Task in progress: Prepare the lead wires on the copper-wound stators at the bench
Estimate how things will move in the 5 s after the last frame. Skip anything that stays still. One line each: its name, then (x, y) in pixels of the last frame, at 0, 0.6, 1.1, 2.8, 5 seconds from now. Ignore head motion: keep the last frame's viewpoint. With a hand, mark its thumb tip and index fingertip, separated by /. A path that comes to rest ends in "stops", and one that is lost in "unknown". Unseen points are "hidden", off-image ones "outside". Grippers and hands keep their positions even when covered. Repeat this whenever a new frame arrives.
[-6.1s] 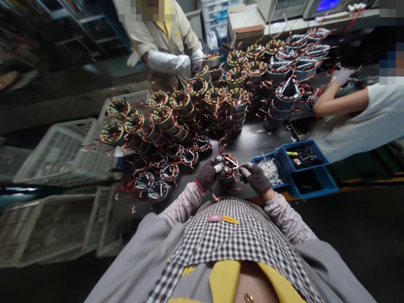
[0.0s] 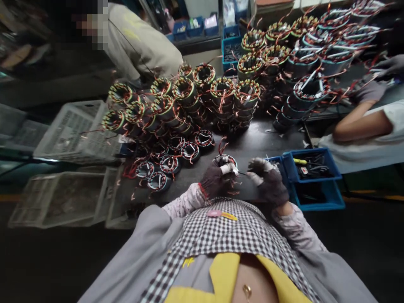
copper-wound stator with red leads and white sleeves: (227, 168) (219, 173) (214, 172) (227, 175) (228, 171)
left hand: (238, 167)/(234, 165) (224, 163)/(228, 162) (218, 171)/(224, 164) (235, 175)/(235, 170) (226, 171)/(223, 163)
right hand: (246, 173)/(245, 163) (271, 176)/(273, 176) (232, 174)/(234, 169) unknown

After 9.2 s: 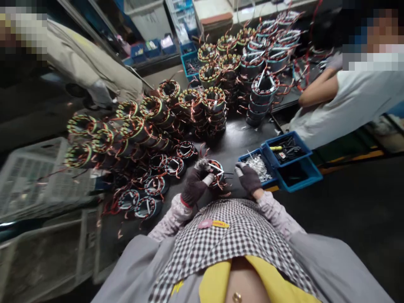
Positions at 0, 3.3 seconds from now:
left hand: (215, 174)/(211, 165) (214, 188)/(212, 181)
right hand: (232, 171)/(231, 169) (208, 171)/(207, 166)

